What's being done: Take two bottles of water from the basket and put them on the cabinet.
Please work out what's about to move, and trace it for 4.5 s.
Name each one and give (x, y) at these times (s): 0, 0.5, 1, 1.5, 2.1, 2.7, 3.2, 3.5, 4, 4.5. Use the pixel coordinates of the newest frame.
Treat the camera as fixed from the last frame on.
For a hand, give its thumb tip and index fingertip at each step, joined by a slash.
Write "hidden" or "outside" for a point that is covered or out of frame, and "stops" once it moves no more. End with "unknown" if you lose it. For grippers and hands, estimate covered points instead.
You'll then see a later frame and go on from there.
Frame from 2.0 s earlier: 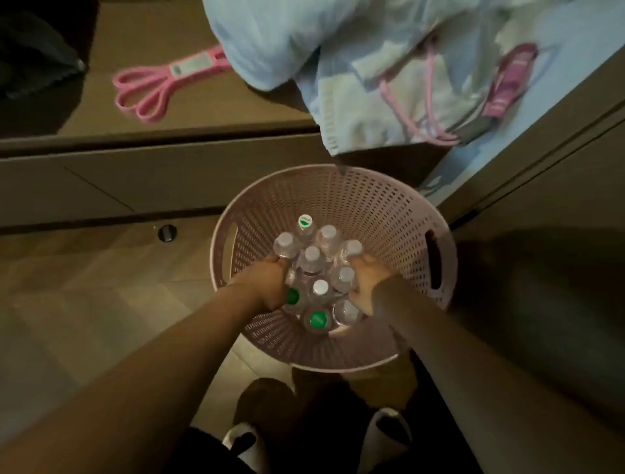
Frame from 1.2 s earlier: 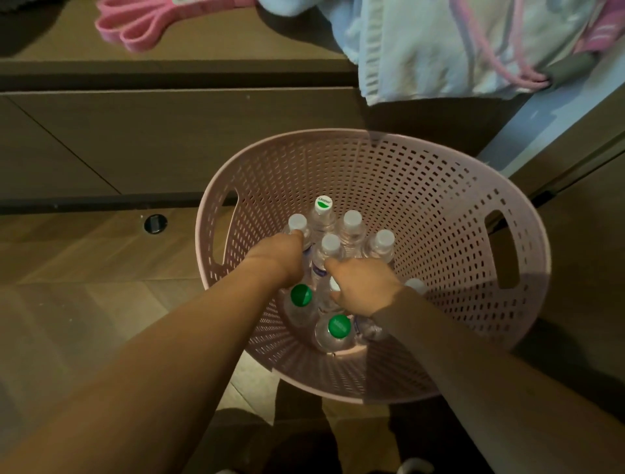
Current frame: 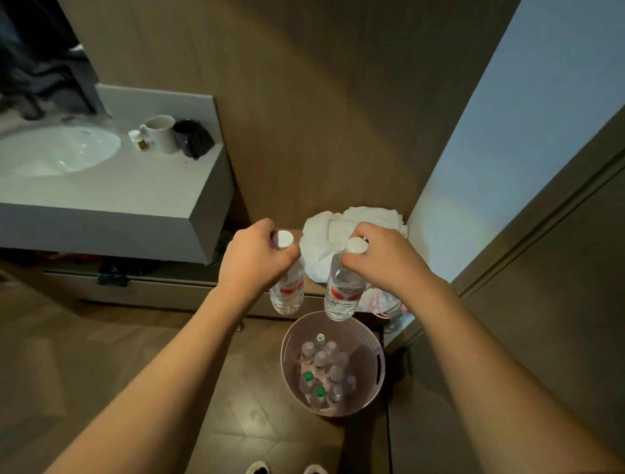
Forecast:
red-label water bottle: (286, 279) (127, 319) outside outside outside outside outside outside outside outside
red-label water bottle: (345, 281) (202, 308) outside outside outside outside outside outside outside outside
left hand: (296, 242)/(279, 244) (112, 274)/(89, 291) outside outside outside outside outside outside outside outside
right hand: (343, 255)/(350, 247) (188, 284)/(192, 273) outside outside outside outside outside outside outside outside

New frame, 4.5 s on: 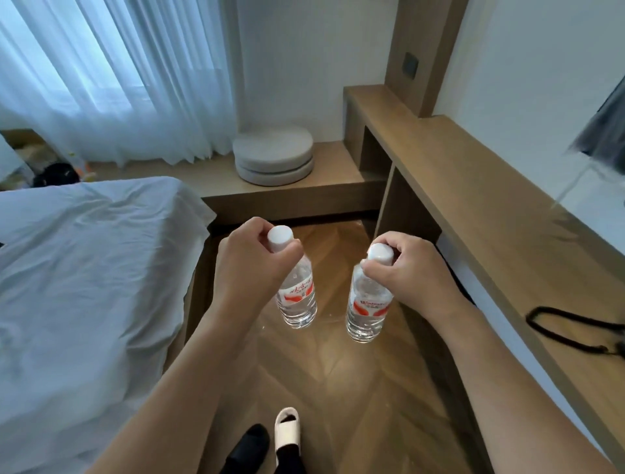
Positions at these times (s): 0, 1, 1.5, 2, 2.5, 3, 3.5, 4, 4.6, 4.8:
red-label water bottle: (294, 282) (305, 118) (345, 99) (395, 96) (442, 100) (452, 107) (436, 114) (432, 111) (434, 106) (434, 106)
red-label water bottle: (370, 295) (342, 125) (371, 102) (414, 100) (446, 100) (461, 103) (469, 109) stops
left hand: (299, 242)/(281, 241) (307, 75)/(302, 73) (351, 65)/(351, 62) (402, 62)/(402, 60) (445, 71)/(444, 70) (459, 77)/(459, 75) (448, 84)/(447, 80) (450, 78)/(454, 74) (479, 85)/(489, 83) (488, 92)/(500, 91)
right hand: (361, 262)/(367, 257) (339, 103)/(344, 101) (372, 81)/(376, 80) (418, 81)/(420, 80) (451, 82)/(453, 83) (467, 85)/(470, 87) (474, 91)/(477, 94) (474, 84)/(490, 84) (479, 87)/(499, 84) (476, 98)/(497, 95)

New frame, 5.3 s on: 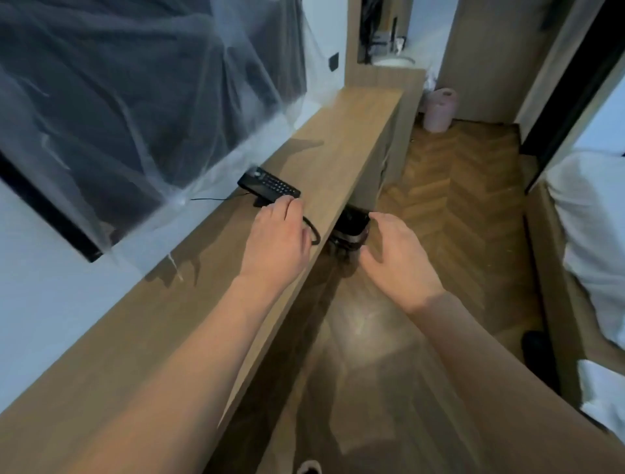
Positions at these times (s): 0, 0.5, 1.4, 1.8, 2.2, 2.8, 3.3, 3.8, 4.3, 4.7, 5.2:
left hand: (305, 230)/(298, 204) (387, 136)/(385, 120) (480, 69)/(478, 61) (489, 54)/(487, 47) (494, 54)/(493, 49) (494, 32)/(491, 29) (491, 27)/(489, 25) (484, 19)/(481, 18) (470, 30)/(466, 31) (461, 39)/(458, 42) (445, 88)/(440, 91)
right hand: (364, 247)/(369, 215) (427, 150)/(435, 127) (504, 79)/(514, 65) (509, 60)/(517, 49) (513, 57)/(519, 48) (515, 37)/(518, 31) (509, 33)/(512, 29) (500, 24)/(500, 20) (485, 28)/(483, 25) (468, 40)/(462, 40) (447, 88)/(443, 89)

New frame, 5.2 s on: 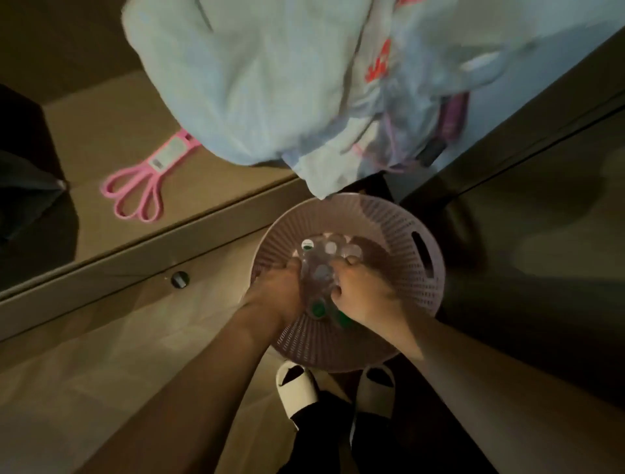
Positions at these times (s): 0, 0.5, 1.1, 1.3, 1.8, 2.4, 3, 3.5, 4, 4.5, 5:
blue-label water bottle: (321, 277) (317, 276) (433, 314) hidden hidden hidden hidden hidden hidden hidden hidden
left hand: (305, 289)/(298, 263) (299, 275)/(296, 250) (177, 353)/(99, 272) unknown
right hand: (333, 286)/(333, 266) (325, 269)/(321, 262) (441, 339)/(427, 254) unknown

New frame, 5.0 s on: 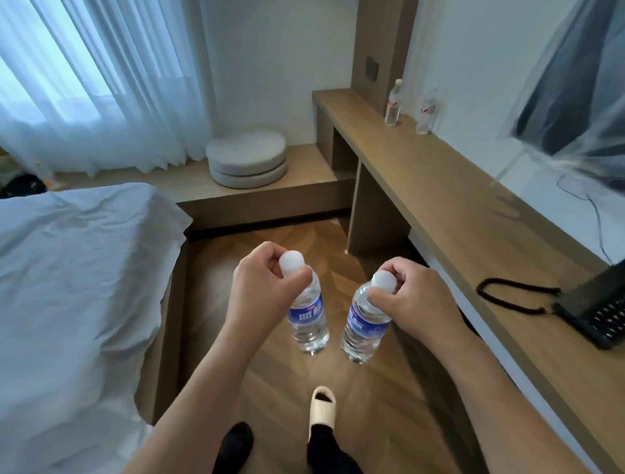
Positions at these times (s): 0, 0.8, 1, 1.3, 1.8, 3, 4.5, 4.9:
blue-label water bottle: (306, 308) (296, 108) (316, 79) (342, 83) (362, 65) (369, 75) hidden hidden
blue-label water bottle: (367, 320) (332, 125) (344, 98) (369, 100) (388, 85) hidden hidden hidden
left hand: (311, 267)/(295, 263) (304, 95)/(298, 91) (324, 73)/(319, 70) (346, 73)/(343, 71) (368, 59)/(365, 58) (405, 78)/(410, 76) (507, 388)/(542, 415) unknown
right hand: (364, 288)/(375, 281) (330, 108)/(338, 110) (349, 88)/(357, 93) (372, 89)/(377, 89) (392, 78)/(397, 79) (408, 86)/(423, 83) (395, 382)/(418, 443) unknown

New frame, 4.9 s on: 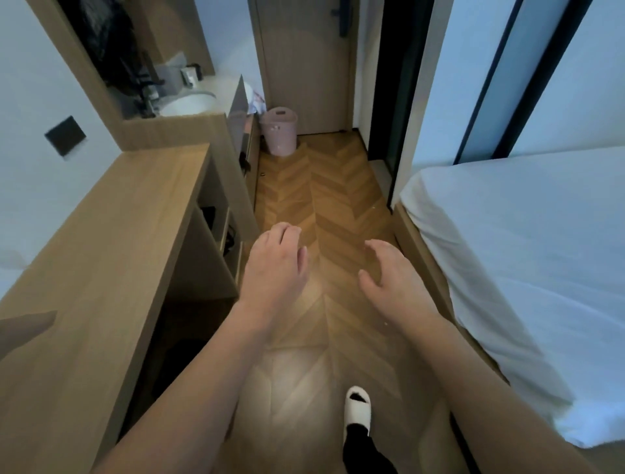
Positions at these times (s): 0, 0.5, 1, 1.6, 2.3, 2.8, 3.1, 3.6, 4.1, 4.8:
blue-label water bottle: hidden hidden hidden hidden hidden hidden hidden (280, 76) (283, 124) (278, 108)
blue-label water bottle: hidden hidden hidden hidden hidden hidden hidden (283, 76) (289, 128) (282, 112)
left hand: (306, 247)/(299, 229) (315, 124)/(312, 117) (318, 79)/(316, 74) (319, 45)/(316, 44) (319, 38)/(318, 39) (290, 40)/(287, 40) (280, 54)/(278, 56) (276, 75)/(275, 77) (283, 126)/(280, 126) (277, 111)/(275, 112)
right hand: (359, 269)/(366, 238) (349, 132)/(353, 115) (340, 82)/(343, 70) (341, 48)/(341, 42) (331, 37)/(332, 34) (305, 33)/(302, 31) (294, 43)/(290, 42) (285, 72)/(282, 75) (289, 126)/(288, 128) (280, 110)/(277, 110)

